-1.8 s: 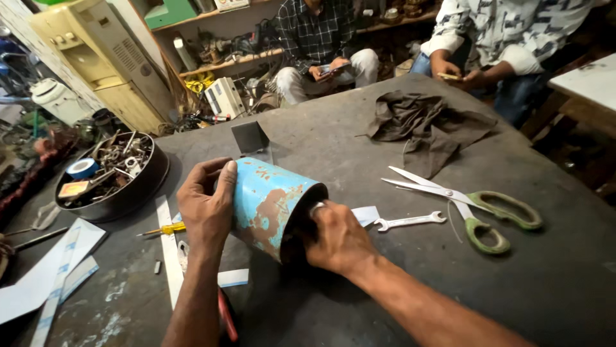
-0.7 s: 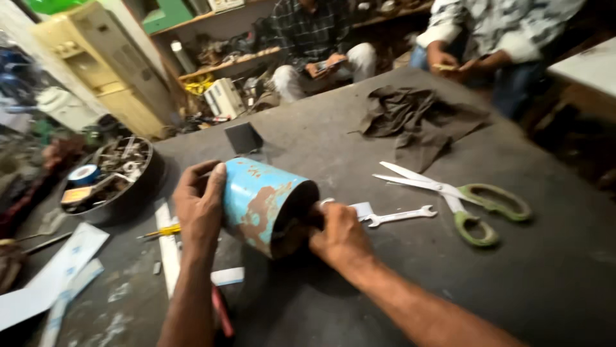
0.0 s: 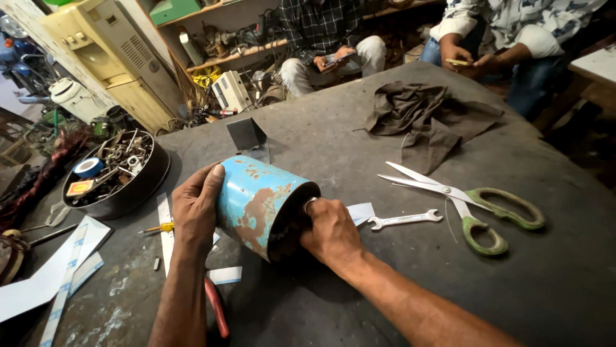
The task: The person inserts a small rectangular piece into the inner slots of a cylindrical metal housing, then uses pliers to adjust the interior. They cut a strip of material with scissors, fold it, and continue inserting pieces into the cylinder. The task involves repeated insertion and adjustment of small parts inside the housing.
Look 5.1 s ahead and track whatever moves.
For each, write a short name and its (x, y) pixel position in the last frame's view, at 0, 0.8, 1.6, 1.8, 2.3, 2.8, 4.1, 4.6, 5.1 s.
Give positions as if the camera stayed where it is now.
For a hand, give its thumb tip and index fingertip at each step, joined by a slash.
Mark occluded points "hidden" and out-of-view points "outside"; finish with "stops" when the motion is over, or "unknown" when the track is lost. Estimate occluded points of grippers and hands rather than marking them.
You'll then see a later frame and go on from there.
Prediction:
rusty blue cylindrical motor housing: (265, 207) (242, 208) (156, 279) (180, 266) (170, 261) (195, 246) (250, 216) (225, 235) (225, 235)
small white and blue insulation strip: (360, 210) (360, 210) (360, 210) (360, 210) (360, 210) (360, 210) (360, 210) (347, 207) (298, 184)
left hand: (218, 170)/(227, 163) (216, 170)/(223, 162) (250, 276)/(186, 236) (257, 283)/(195, 243) (282, 291)/(212, 243) (221, 237)/(225, 214) (195, 246)/(210, 229) (184, 214)/(176, 197) (291, 183)/(295, 182)
right hand: (311, 224)/(310, 216) (313, 213)/(308, 207) (332, 179)/(311, 201) (338, 180)/(318, 200) (330, 182)/(308, 201) (297, 207)/(280, 211) (319, 330)/(296, 245) (356, 212)/(337, 194) (313, 201)/(299, 172)

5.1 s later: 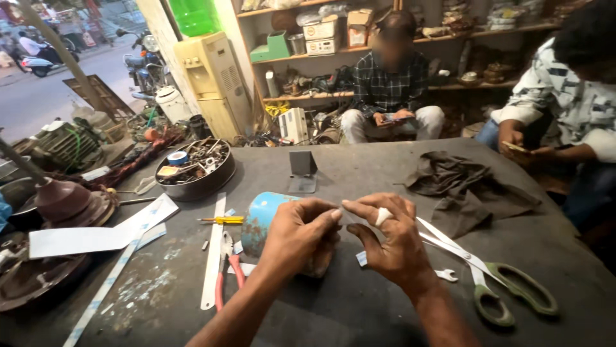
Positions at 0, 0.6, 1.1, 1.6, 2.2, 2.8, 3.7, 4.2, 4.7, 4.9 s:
rusty blue cylindrical motor housing: (274, 224) (274, 224) (322, 231) (322, 223) (323, 228) (318, 225) (322, 221) stops
small white and blue insulation strip: (343, 212) (354, 219) (330, 244) stops
left hand: (337, 212)/(340, 213) (330, 207)/(327, 203) (313, 194)/(306, 194) (311, 190)/(305, 191) (310, 188)/(302, 191) (305, 187)/(297, 191) stops
right hand: (349, 230)/(345, 205) (360, 223)/(360, 214) (336, 244)/(336, 237) (336, 244)/(334, 237) (331, 257)/(336, 238) (346, 255)/(343, 244) (338, 252)/(341, 244) (342, 256)/(346, 243) (338, 258)/(337, 246) (345, 252)/(341, 240)

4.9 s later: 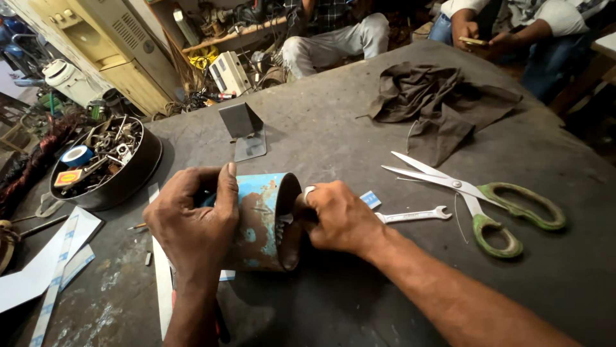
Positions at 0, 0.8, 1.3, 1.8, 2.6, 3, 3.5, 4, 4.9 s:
rusty blue cylindrical motor housing: (258, 222) (257, 221) (245, 222) (251, 225) (267, 211) (280, 212) (283, 222) (277, 220) (253, 214)
left hand: (228, 165)/(221, 172) (230, 167)/(222, 174) (187, 165)/(175, 166) (185, 173)/(205, 163) (234, 279)/(194, 203) (220, 218)/(220, 205) (220, 220)/(220, 214) (203, 226)/(208, 214) (204, 253)/(204, 207)
right hand: (308, 223)/(299, 211) (294, 221)/(290, 208) (299, 210)/(291, 192) (284, 197)/(263, 210) (343, 176)/(317, 178) (346, 180)/(320, 179) (355, 187)/(332, 187) (350, 187)/(327, 185) (323, 178)/(291, 182)

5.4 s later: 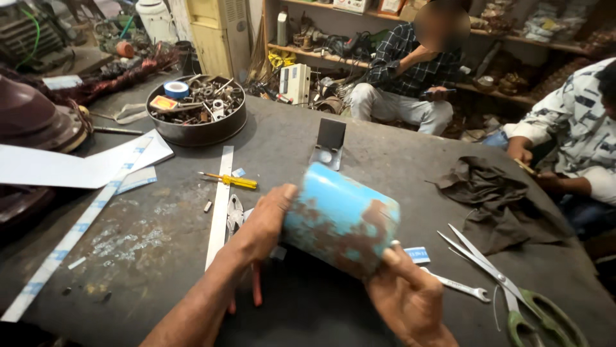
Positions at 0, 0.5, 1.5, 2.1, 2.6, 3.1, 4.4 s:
rusty blue cylindrical motor housing: (339, 220) (325, 223) (333, 224) (334, 224) (336, 224) (321, 222) (361, 222)
small white and blue insulation strip: (416, 255) (416, 255) (416, 255) (416, 255) (416, 255) (406, 261) (413, 241)
left hand: (290, 188)/(305, 197) (275, 175)/(300, 190) (271, 188)/(289, 192) (272, 187)/(291, 190) (272, 185)/(289, 191) (276, 183)/(287, 195) (420, 244)/(410, 236)
right hand: (388, 250)/(362, 221) (319, 270)/(348, 261) (368, 339)/(355, 272) (361, 341)/(353, 277) (375, 321)/(363, 301) (412, 261)/(400, 242) (419, 260)/(438, 236)

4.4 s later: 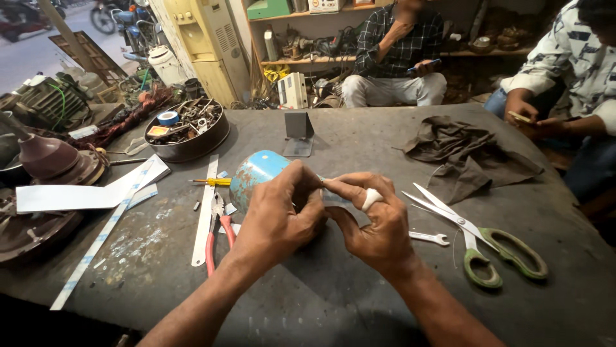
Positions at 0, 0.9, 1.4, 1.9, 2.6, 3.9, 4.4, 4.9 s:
rusty blue cylindrical motor housing: (262, 183) (289, 202) (290, 201) (288, 202) (289, 203) (289, 202) (275, 199) (275, 199)
green-handled scissors: (472, 231) (472, 231) (472, 231) (472, 231) (472, 231) (472, 231) (472, 231) (508, 293)
small white and blue insulation strip: (329, 195) (320, 219) hidden hidden hidden (319, 220) (313, 251) (364, 317)
left hand: (319, 193)/(313, 189) (300, 160)/(292, 157) (297, 157)/(289, 156) (295, 156)/(286, 157) (296, 156)/(287, 157) (289, 148)/(280, 149) (303, 250)/(314, 245) outside/(328, 341)
right hand: (328, 209)/(329, 182) (321, 216)/(329, 210) (320, 214)/(323, 209) (313, 213)/(318, 210) (316, 218)/(324, 209) (328, 222)/(332, 217) (330, 273)/(341, 264) (539, 346)/(574, 337)

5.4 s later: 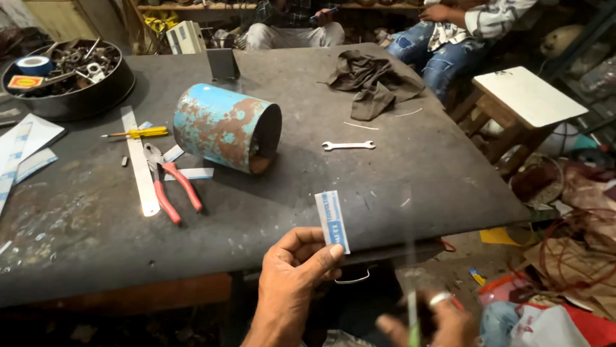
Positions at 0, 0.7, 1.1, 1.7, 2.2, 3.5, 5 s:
green-handled scissors: (412, 294) (368, 288) (368, 289) (370, 283) (370, 279) (368, 110) (371, 103)
small white and blue insulation strip: (332, 223) (337, 222) (337, 228) (344, 237) (362, 261) (303, 183) (262, 142)
left hand: (337, 247)/(332, 238) (347, 247)/(340, 235) (342, 239)/(333, 216) (343, 234)/(334, 218) (350, 240)/(350, 225) (272, 182)/(276, 175) (189, 71)/(184, 77)
right hand: (385, 320)/(409, 303) (370, 320)/(393, 305) (384, 308)/(390, 307) (375, 309)/(386, 299) (372, 303)/(392, 286) (344, 129)/(341, 91) (266, 138)/(268, 134)

